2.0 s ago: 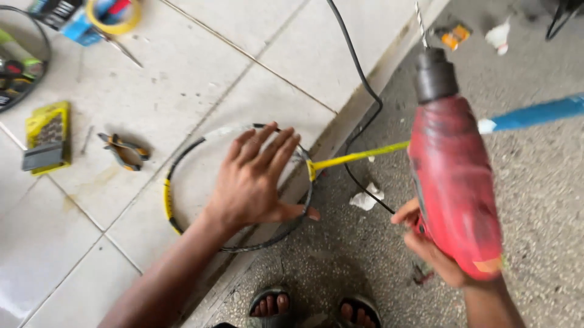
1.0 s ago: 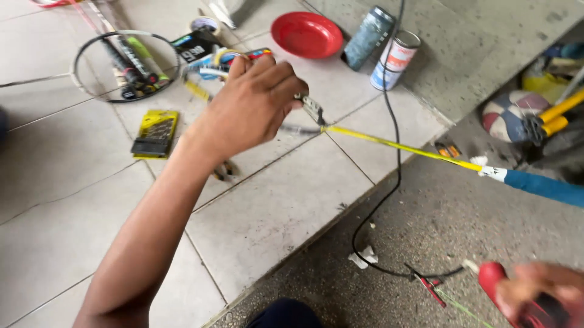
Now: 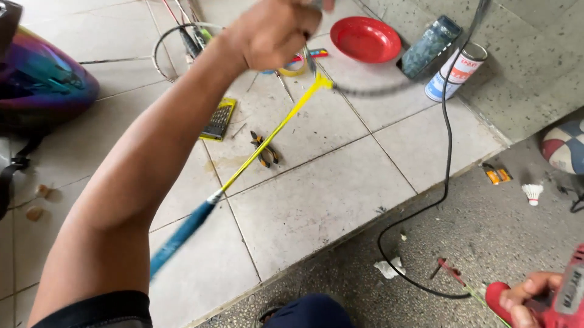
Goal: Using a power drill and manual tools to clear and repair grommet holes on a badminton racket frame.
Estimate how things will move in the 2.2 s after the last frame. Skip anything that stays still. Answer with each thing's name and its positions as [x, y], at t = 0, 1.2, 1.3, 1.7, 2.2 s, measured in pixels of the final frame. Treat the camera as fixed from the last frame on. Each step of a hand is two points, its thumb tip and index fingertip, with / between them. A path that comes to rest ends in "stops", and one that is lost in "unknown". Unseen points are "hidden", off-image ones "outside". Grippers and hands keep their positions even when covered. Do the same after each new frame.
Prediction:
yellow and black badminton racket: [320, 82] [343, 174] [343, 174] [347, 176] [353, 176]
red power drill: [564, 296] [503, 311] [500, 308] [449, 247] [425, 210]
left hand: [306, 31]/[304, 43] [331, 159]/[346, 158] [332, 160]/[346, 158] [341, 170]/[348, 155] [338, 172]/[347, 160]
right hand: [520, 305]/[540, 284] [518, 304]/[508, 316] [518, 304]/[508, 316] [428, 282]/[421, 223] [414, 228]/[411, 193]

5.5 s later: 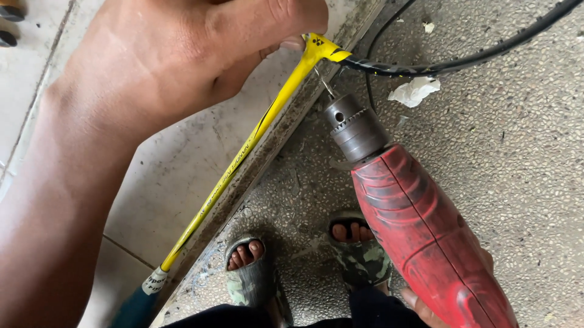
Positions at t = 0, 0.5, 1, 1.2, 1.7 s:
yellow and black badminton racket: [315, 50] [314, 48] [327, 45] stops
red power drill: hidden hidden hidden [423, 188] [439, 195]
left hand: [252, 28]/[303, 26] [266, 31]/[307, 22] [275, 24]/[316, 18] [261, 21]/[317, 13] [260, 28]/[304, 18]

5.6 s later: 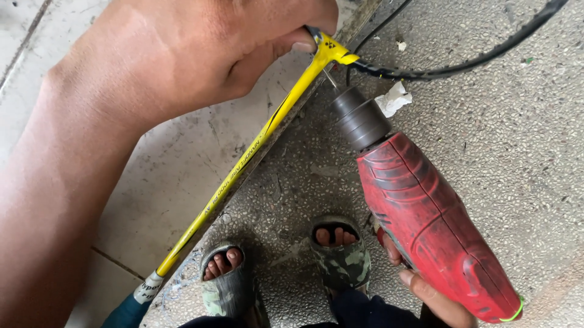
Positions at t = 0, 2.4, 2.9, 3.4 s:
red power drill: [424, 210] [431, 205] [435, 203] [429, 196]
right hand: [401, 277]/[398, 217] [407, 273]/[395, 237] [411, 272]/[401, 224] [412, 268]/[408, 203]

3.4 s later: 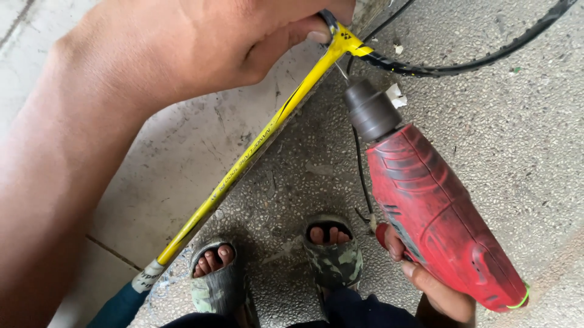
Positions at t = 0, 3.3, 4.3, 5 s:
red power drill: [431, 202] [431, 200] [418, 194] [431, 197]
left hand: [300, 26]/[325, 10] [294, 17]/[312, 1] [303, 23]/[308, 17] [304, 21]/[321, 11]
right hand: [411, 272]/[410, 208] [402, 269]/[403, 212] [397, 262]/[408, 193] [407, 266]/[427, 183]

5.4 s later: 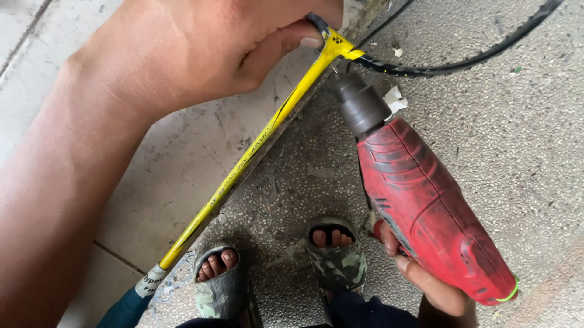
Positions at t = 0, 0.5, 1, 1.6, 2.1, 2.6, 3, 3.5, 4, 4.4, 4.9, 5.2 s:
yellow and black badminton racket: [334, 46] [331, 49] [336, 51] [335, 51] [334, 57] [290, 0] hidden hidden hidden hidden hidden hidden
red power drill: [422, 196] [426, 206] [421, 200] [415, 201] [418, 209] [456, 228] [483, 35] outside [156, 16] hidden hidden hidden
left hand: [304, 36]/[317, 25] [299, 38]/[312, 25] [306, 39]/[318, 28] [307, 42]/[316, 30] [306, 49]/[317, 36] outside unknown
right hand: [404, 266]/[408, 194] [405, 272]/[401, 216] [399, 264]/[404, 205] [395, 265]/[393, 202] [398, 275]/[391, 245] outside/[444, 301] [469, 180]/[463, 89] [242, 38]/outside [174, 93]/outside unknown

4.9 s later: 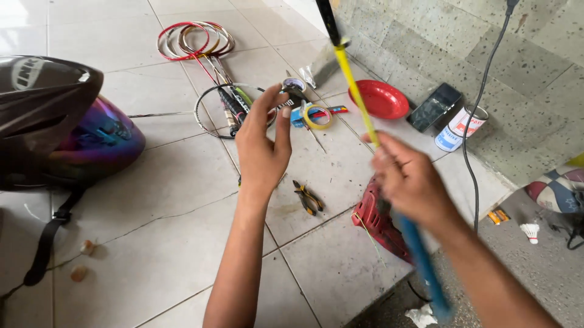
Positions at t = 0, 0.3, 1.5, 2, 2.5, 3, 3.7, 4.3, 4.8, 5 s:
yellow and black badminton racket: [340, 51] [343, 162] [349, 238] [348, 226] [339, 219] [298, 189] [309, 212] [387, 181] [434, 204] [426, 218]
orange and black cutting pliers: [307, 198] [307, 198] [307, 198] [307, 198] [307, 198] [307, 198] [330, 177] [467, 184] [513, 200] [496, 211]
left hand: [289, 113]/[284, 87] [325, 156]/[340, 116] [369, 193]/[384, 173] [363, 189]/[388, 172] [347, 193]/[368, 171] [294, 167]/[309, 150] [298, 172]/[321, 163] [383, 195]/[363, 157] [395, 218]/[393, 181] [397, 226]/[394, 195]
right hand: [382, 156]/[366, 139] [475, 189]/[450, 175] unknown

